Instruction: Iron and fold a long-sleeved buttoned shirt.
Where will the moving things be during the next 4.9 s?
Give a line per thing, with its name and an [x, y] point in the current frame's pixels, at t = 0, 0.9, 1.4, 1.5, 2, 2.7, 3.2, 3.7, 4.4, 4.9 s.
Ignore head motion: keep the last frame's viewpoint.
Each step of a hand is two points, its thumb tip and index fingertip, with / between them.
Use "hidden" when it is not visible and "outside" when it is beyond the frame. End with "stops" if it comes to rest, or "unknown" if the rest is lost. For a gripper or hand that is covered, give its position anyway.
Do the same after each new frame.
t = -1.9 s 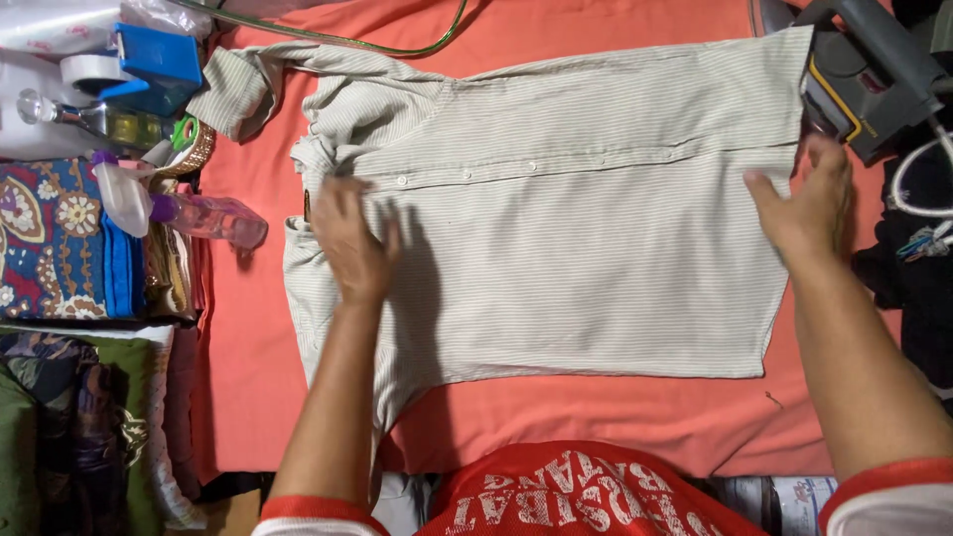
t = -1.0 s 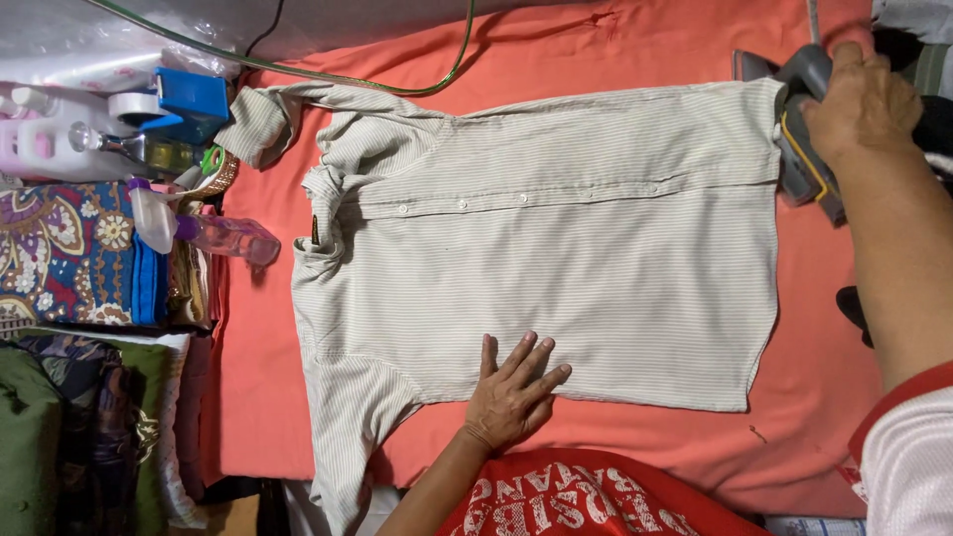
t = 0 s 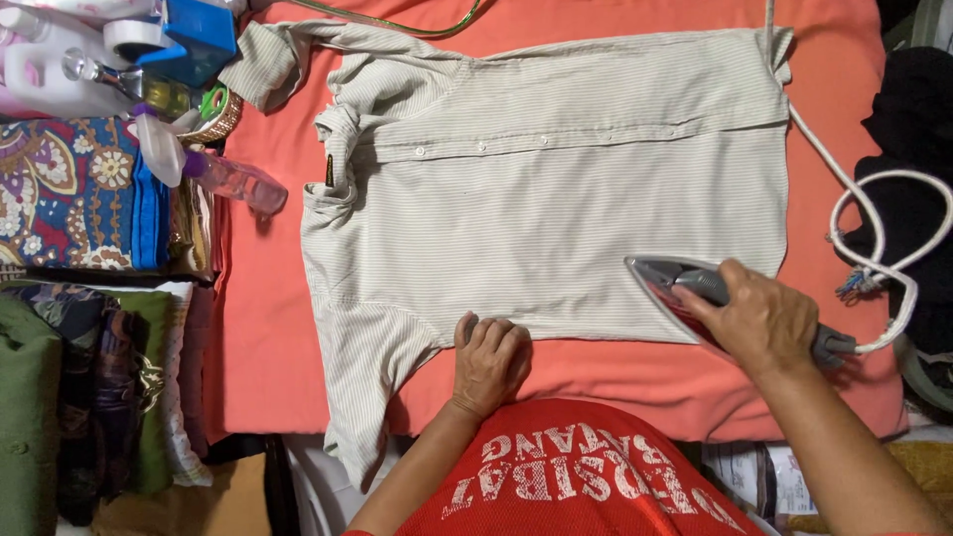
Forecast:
gray electric iron with white cord: [722, 305] [729, 331] [725, 326] [718, 321] [650, 319] [580, 319] [555, 315] [602, 317] [555, 320] [494, 303]
left hand: [527, 345]/[522, 330] [517, 357]/[509, 336] [501, 348]/[502, 337] [502, 351]/[501, 337] [484, 353]/[484, 342] [457, 350]/[460, 349] [433, 343]/[436, 333] [350, 309]/[322, 287] [305, 311]/[300, 317] [301, 320]/[296, 322]
right hand: [674, 295]/[728, 288] [685, 341]/[724, 324] [677, 333]/[717, 320] [670, 326]/[708, 313] [605, 347]/[630, 320] [542, 352]/[560, 328] [517, 345]/[534, 324] [545, 325]/[582, 304] [507, 340]/[534, 318] [448, 327]/[476, 305]

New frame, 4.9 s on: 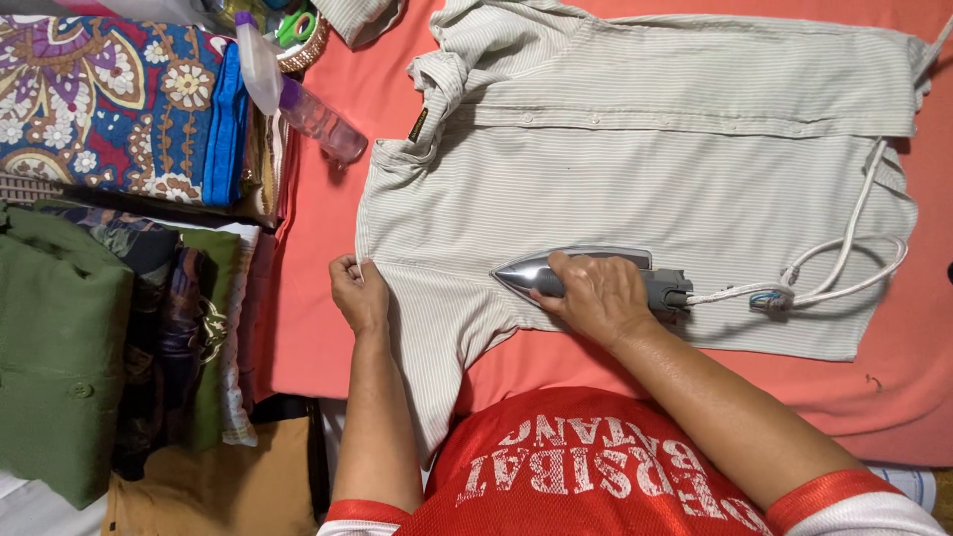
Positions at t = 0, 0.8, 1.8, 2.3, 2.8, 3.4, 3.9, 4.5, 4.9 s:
pale striped long-sleeved buttoned shirt: [633, 189] [619, 207] [634, 197] [648, 171] [648, 171] [648, 171] [648, 171] [648, 171] [641, 176]
gray electric iron with white cord: [587, 280] [474, 246] [546, 233] [681, 282] [927, 276] outside outside outside outside
left hand: [366, 260]/[358, 261] [361, 255]/[365, 256] [380, 250]/[361, 236] [532, 245]/[536, 208] [568, 247]/[577, 199] [620, 242]/[608, 195] [627, 232]/[613, 187] [518, 108]/[507, 76] [476, 94]/[443, 69]
right hand: [532, 295]/[565, 278] [445, 276]/[459, 250] [499, 242]/[532, 229] [611, 270]/[652, 262] [884, 234]/[944, 243] [937, 182]/outside outside outside [796, 86]/[838, 9]

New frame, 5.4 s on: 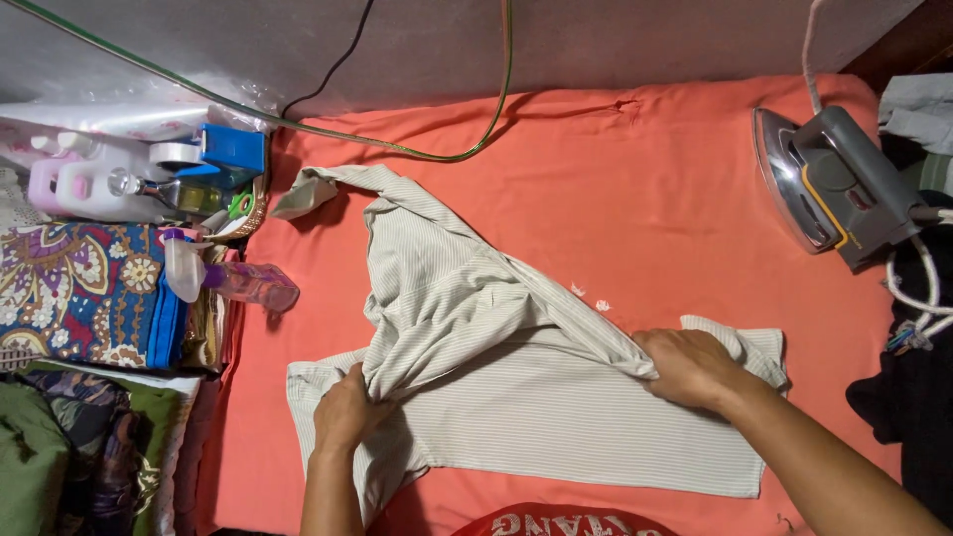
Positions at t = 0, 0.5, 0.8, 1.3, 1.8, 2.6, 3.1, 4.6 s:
pale striped long-sleeved buttoned shirt: [529, 365] [544, 343] [567, 142] [612, 221] [628, 250] [607, 306] [596, 328] [514, 321]
left hand: [394, 408]/[364, 359] [393, 352]/[376, 331] [347, 149]/[320, 106] [408, 280]/[407, 246] [521, 256]/[564, 222] [516, 451]/[514, 435] [468, 389]/[470, 350] [344, 291]/[336, 288]
right hand: [649, 380]/[638, 341] [691, 360]/[677, 328] [783, 179]/[806, 144] [748, 324]/[732, 270] [722, 377]/[704, 365] [788, 465]/[768, 444] [703, 502]/[705, 462] [397, 150]/[380, 118]

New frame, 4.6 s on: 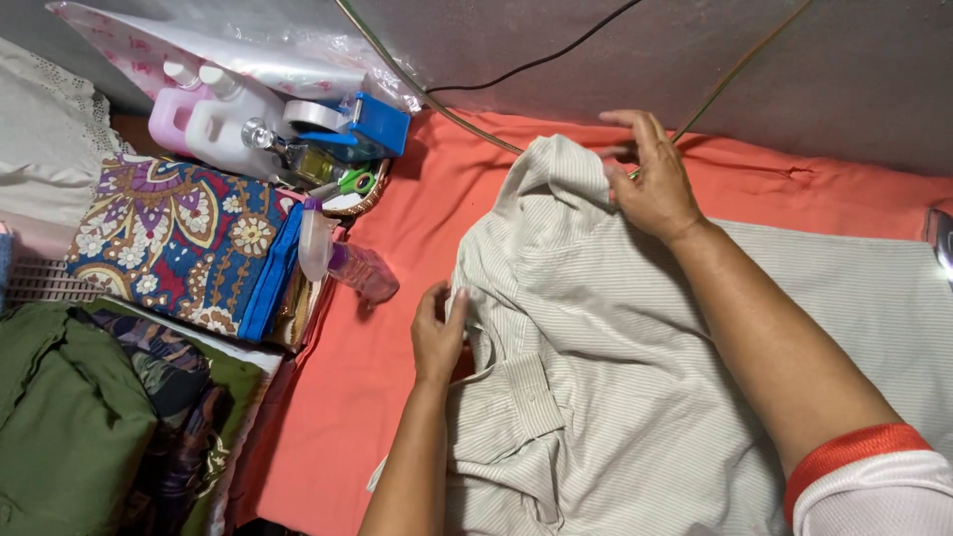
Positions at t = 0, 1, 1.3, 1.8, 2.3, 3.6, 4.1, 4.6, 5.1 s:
pale striped long-sleeved buttoned shirt: [655, 372] [678, 347] [659, 353] [651, 361] [635, 356] [673, 357] [682, 355] [680, 364] [717, 389]
left hand: [463, 292]/[446, 284] [496, 335]/[440, 298] [418, 365]/[407, 350] [432, 328]/[405, 313] [411, 308]/[397, 304] [506, 438]/[481, 415] [442, 422]/[423, 415] [610, 432]/[629, 405] [786, 492]/[826, 456]
right hand: [603, 165]/[599, 127] [808, 246]/[807, 234] [870, 205]/[888, 199] [533, 206]/[509, 186] [482, 189]/[472, 180] [912, 535]/outside outside [942, 471]/outside [883, 474]/[903, 464]

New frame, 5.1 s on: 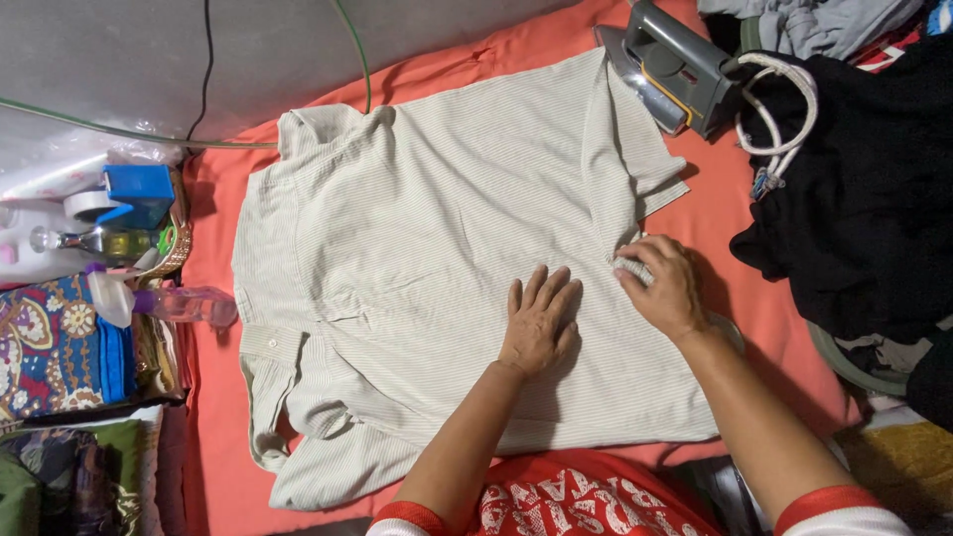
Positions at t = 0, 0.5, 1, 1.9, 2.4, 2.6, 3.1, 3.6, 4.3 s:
pale striped long-sleeved buttoned shirt: [469, 283] [474, 277] [469, 273] [471, 267] [470, 268] [475, 267] [473, 266] [483, 266] [493, 257]
gray electric iron with white cord: [670, 70] [670, 70] [670, 70] [670, 70] [670, 70] [670, 70] [670, 70] [666, 58] [674, 190]
left hand: [569, 328]/[575, 282] [608, 290]/[610, 260] [586, 269]/[593, 260] [607, 278]/[616, 226] [647, 372]/[654, 302] [647, 379]/[658, 306] [644, 376]/[659, 307] [595, 275]/[612, 233] [533, 127]/[546, 109]
right hand: [617, 271]/[623, 254] [640, 270]/[660, 228] [693, 219]/[702, 211] [715, 260]/[736, 235] [690, 303]/[741, 267] [719, 269]/[750, 248] [655, 206]/[659, 198] [682, 39]/outside [662, 158]/[703, 127]

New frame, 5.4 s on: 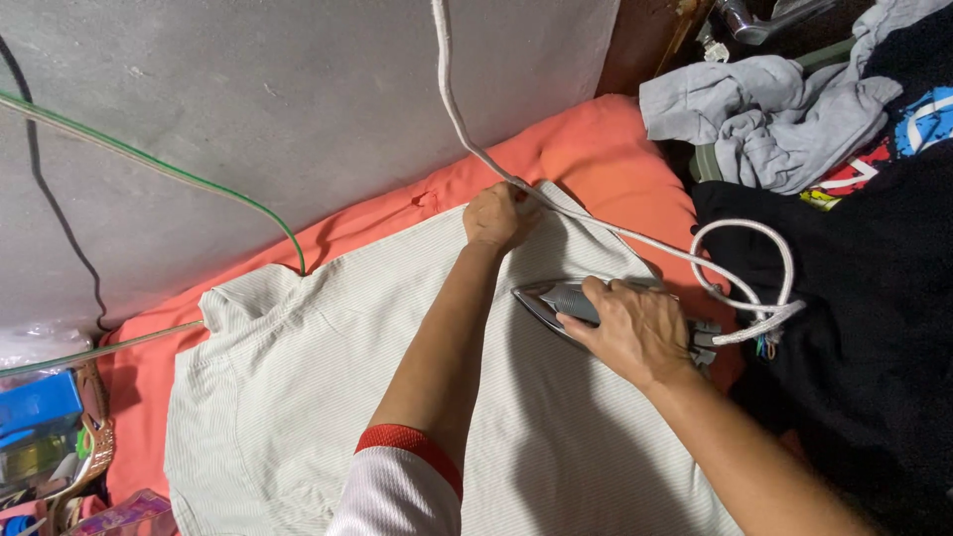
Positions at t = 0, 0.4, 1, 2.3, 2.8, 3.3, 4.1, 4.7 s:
gray electric iron with white cord: [603, 316] [597, 309] [596, 259] [522, 243] [510, 246] [573, 256] [454, 309] [429, 289]
left hand: [533, 203]/[523, 192] [536, 183]/[540, 173] [475, 295]/[452, 258] [418, 340]/[383, 309] [395, 341]/[368, 310] [393, 342]/[366, 311] [376, 348]/[346, 318] [286, 354]/[272, 328]
right hand: [562, 318]/[601, 301] [559, 313]/[597, 292] [556, 264]/[588, 229] [490, 256]/[515, 218] [474, 252]/[501, 213] [540, 261]/[583, 230] [429, 329]/[447, 292] [402, 299]/[423, 257]

